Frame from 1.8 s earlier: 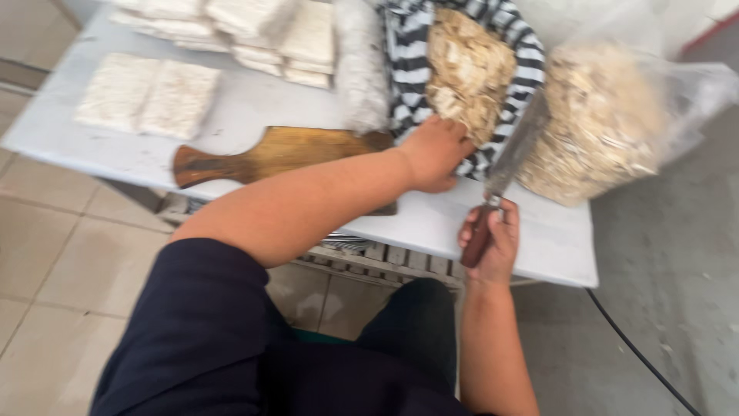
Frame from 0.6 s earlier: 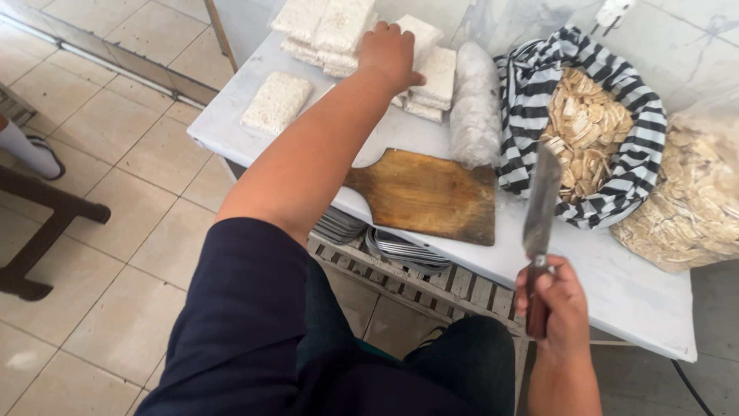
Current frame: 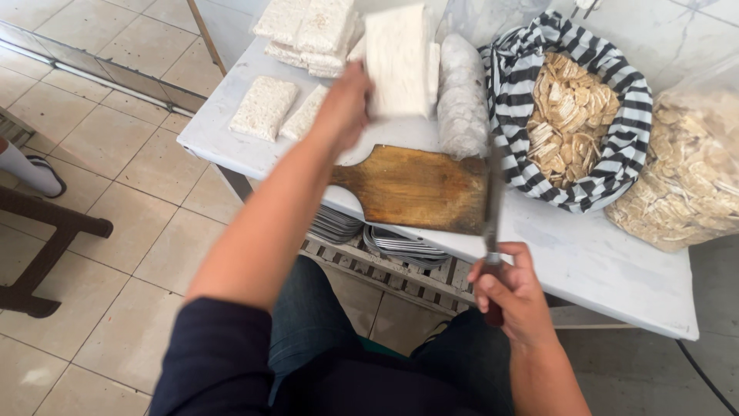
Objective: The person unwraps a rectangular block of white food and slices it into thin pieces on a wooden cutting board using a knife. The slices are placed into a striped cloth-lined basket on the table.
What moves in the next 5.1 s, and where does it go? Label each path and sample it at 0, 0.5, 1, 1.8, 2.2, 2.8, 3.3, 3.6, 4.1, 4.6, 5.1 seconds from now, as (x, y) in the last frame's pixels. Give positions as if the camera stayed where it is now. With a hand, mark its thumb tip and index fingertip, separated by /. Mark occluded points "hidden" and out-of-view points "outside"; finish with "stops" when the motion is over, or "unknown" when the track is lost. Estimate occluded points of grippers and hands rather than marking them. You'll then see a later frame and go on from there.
knife with wooden handle: (493, 225) (438, 250) (430, 254) (430, 250) (417, 263) (412, 260) (412, 269) (418, 250) (420, 249) (417, 272) (417, 258)
rectangular white tempeh block: (397, 62) (407, 165) (405, 176) (416, 200) (409, 210) (395, 196) (391, 196) (414, 214) (420, 225) (403, 218) (414, 230)
small clear plastic wrapper: (397, 62) (412, 165) (408, 176) (418, 200) (413, 210) (399, 196) (396, 196) (417, 214) (423, 225) (407, 218) (417, 230)
left hand: (370, 77)/(378, 68) (396, 174)/(397, 161) (393, 187)/(393, 168) (412, 220)/(408, 188) (396, 199)/(368, 159) (382, 183)/(359, 154) (373, 184)/(352, 160) (402, 200)/(380, 172) (404, 209)/(385, 181) (376, 179)/(385, 173) (386, 194)/(396, 185)
right hand: (486, 277)/(493, 252) (457, 294)/(452, 292) (448, 298)/(445, 295) (445, 298)/(437, 257) (434, 299)/(424, 264) (434, 308)/(425, 266) (433, 314)/(426, 274) (436, 290)/(431, 253) (439, 289)/(424, 263) (436, 314)/(431, 274) (436, 295)/(422, 278)

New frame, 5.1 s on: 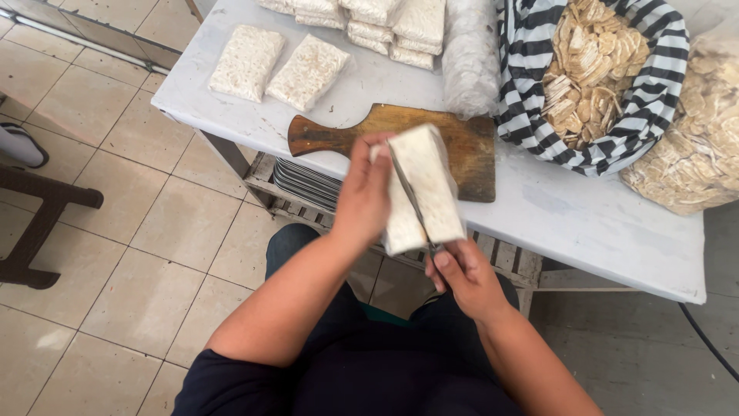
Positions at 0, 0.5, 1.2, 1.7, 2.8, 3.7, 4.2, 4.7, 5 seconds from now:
knife with wooden handle: (420, 220) (420, 204) (421, 222) (421, 211) (419, 182) (459, 193) (499, 124) (501, 125) (491, 122)
rectangular white tempeh block: (418, 190) (429, 205) (419, 195) (423, 199) (430, 197) (410, 171) (455, 180) (456, 189) (456, 190)
small clear plastic wrapper: (420, 190) (429, 205) (418, 198) (423, 202) (430, 199) (407, 179) (438, 199) (442, 206) (439, 212)
left hand: (385, 151)/(396, 141) (398, 167)/(412, 158) (382, 158)/(399, 150) (387, 162)/(403, 156) (406, 156)/(415, 160) (398, 140)/(390, 132) (463, 167)/(429, 124) (452, 180)/(460, 142) (463, 191)/(468, 151)
right hand: (442, 257)/(427, 240) (441, 247)/(429, 231) (443, 252)/(431, 226) (442, 245)/(434, 219) (441, 229)/(438, 197) (469, 247)/(467, 189) (469, 177)/(472, 171) (484, 180)/(475, 172) (487, 176)/(471, 174)

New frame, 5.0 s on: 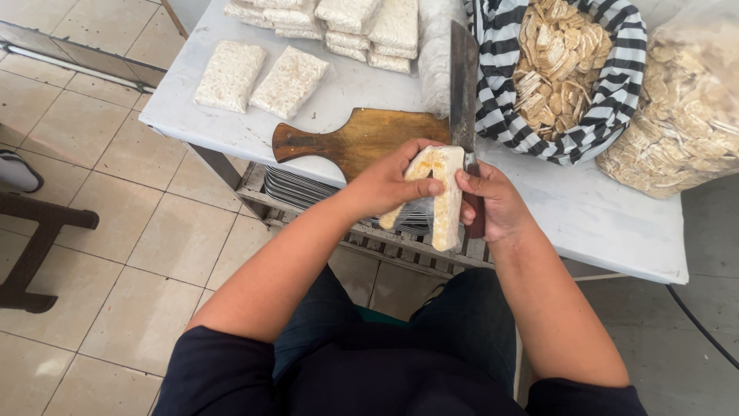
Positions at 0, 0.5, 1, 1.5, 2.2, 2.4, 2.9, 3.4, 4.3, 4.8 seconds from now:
knife with wooden handle: (464, 121) (462, 126) (464, 129) (501, 134) (485, 131) (526, 115) (507, 109) (514, 138) (531, 164) (438, 138)
rectangular white tempeh block: (434, 187) (428, 185) (399, 182) (353, 128) (380, 144) stops
white tempeh half strip: hidden hidden (447, 196) (462, 196) (449, 152) (439, 169) (428, 175) (429, 174) (421, 147) (421, 147)
small clear plastic wrapper: (420, 210) (420, 210) (428, 201) (437, 165) (459, 138) (457, 165) (452, 182) (446, 199) (451, 218) (409, 185)
left hand: (440, 188)/(444, 150) (416, 193)/(439, 163) (411, 181)/(429, 146) (349, 98)/(347, 80) (463, 165)/(454, 138) (452, 188)/(448, 160) (438, 195)/(421, 160) (431, 152)/(434, 156) (445, 245)/(440, 189) (391, 194)/(397, 183)
right hand: (464, 173)/(450, 173) (466, 175)/(447, 186) (467, 169)/(446, 174) (483, 178)/(473, 173) (458, 181)/(456, 166) (471, 172)/(480, 143) (462, 176)/(470, 152) (470, 204)/(475, 179) (480, 225)/(482, 200) (409, 193)/(416, 171)

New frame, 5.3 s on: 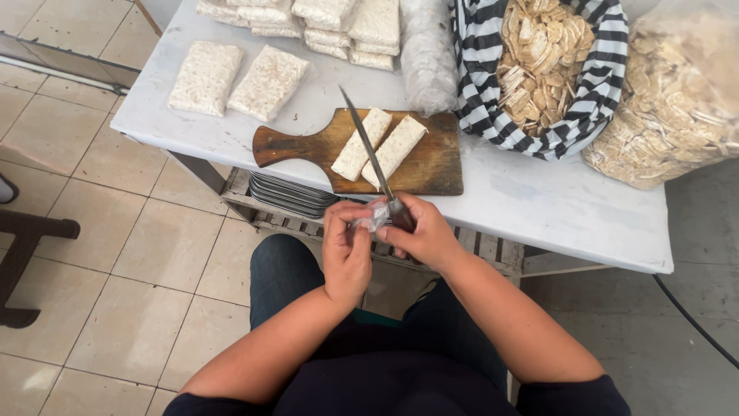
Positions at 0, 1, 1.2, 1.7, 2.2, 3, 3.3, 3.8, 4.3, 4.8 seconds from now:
knife with wooden handle: (375, 164) (499, 81) (509, 82) (514, 53) (514, 65) (487, 65) (524, 28) (517, 15) (524, 5) (516, 4)
small clear plastic wrapper: (375, 217) (462, 130) (478, 124) (474, 100) (468, 113) (455, 110) (468, 74) (466, 63) (463, 53) (467, 49)
long stuffed clear plastic bag: (428, 55) (428, 55) (428, 55) (428, 55) (428, 55) (440, 35) (443, 20) (444, 6) (446, 9) (456, 7)
left hand: (367, 222)/(370, 212) (458, 147)/(448, 106) (470, 181)/(455, 112) (477, 123)/(466, 103) (443, 116)/(432, 101) (441, 78)/(436, 73) (453, 66)/(459, 57) (470, 58)/(476, 54) (465, 54)/(452, 26) (446, 43)/(443, 35)
right hand: (381, 232)/(374, 208) (471, 140)/(484, 117) (481, 122)/(496, 99) (480, 113)/(493, 87) (468, 123)/(482, 109) (456, 118)/(471, 103) (462, 78)/(492, 59) (470, 56)/(500, 29) (472, 67)/(499, 24) (457, 52)/(507, 22)

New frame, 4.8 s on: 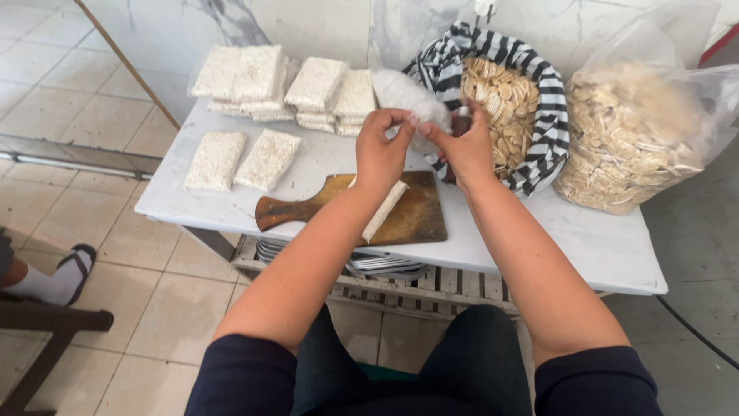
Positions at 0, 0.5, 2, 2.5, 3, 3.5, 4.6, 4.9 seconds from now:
knife with wooden handle: (465, 87) (468, 52) (460, 76) (463, 74) (449, 84) (457, 108) (455, 134) (448, 138)
left hand: (410, 122)/(406, 117) (416, 127)/(412, 128) (408, 131)/(406, 123) (402, 125)/(385, 106) (411, 118)/(414, 87) (416, 121)/(423, 111) (419, 139)/(426, 133) (413, 163)/(422, 137)
right hand: (421, 128)/(463, 99) (414, 113)/(463, 85) (417, 127)/(456, 96) (413, 120)/(452, 97) (417, 143)/(448, 100) (425, 166)/(452, 127) (427, 189)/(449, 158) (428, 186)/(446, 157)

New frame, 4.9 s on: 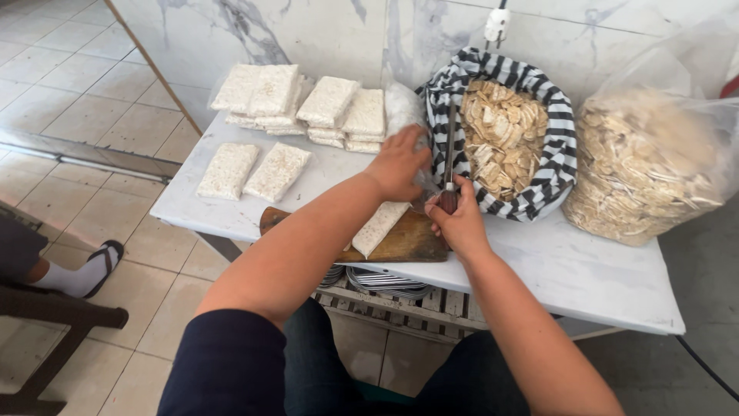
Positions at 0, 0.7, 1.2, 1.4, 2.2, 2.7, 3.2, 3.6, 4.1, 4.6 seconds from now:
knife with wooden handle: (450, 159) (469, 229) (463, 234) (461, 237) (449, 247) stops
long stuffed clear plastic bag: (404, 116) (407, 131) (412, 131) (409, 127) (402, 125) (407, 125) (401, 119) (402, 124) (398, 118) (405, 126)
left hand: (414, 183)/(424, 157) (410, 177)/(383, 148) (399, 165)/(391, 159) (400, 159)/(399, 150) (377, 108)/(419, 120) (390, 127)/(414, 137) (404, 126)/(413, 138) (400, 134)/(413, 143) (394, 132)/(410, 137) (417, 125)/(394, 138)
right hand: (427, 207)/(447, 179) (482, 258)/(500, 222) (438, 185)/(450, 156) (414, 167)/(431, 123) (402, 150)/(422, 118) (418, 143)/(420, 112) (424, 149)/(421, 127) (422, 148)/(417, 130) (402, 139)/(412, 126) (428, 190)/(441, 161)

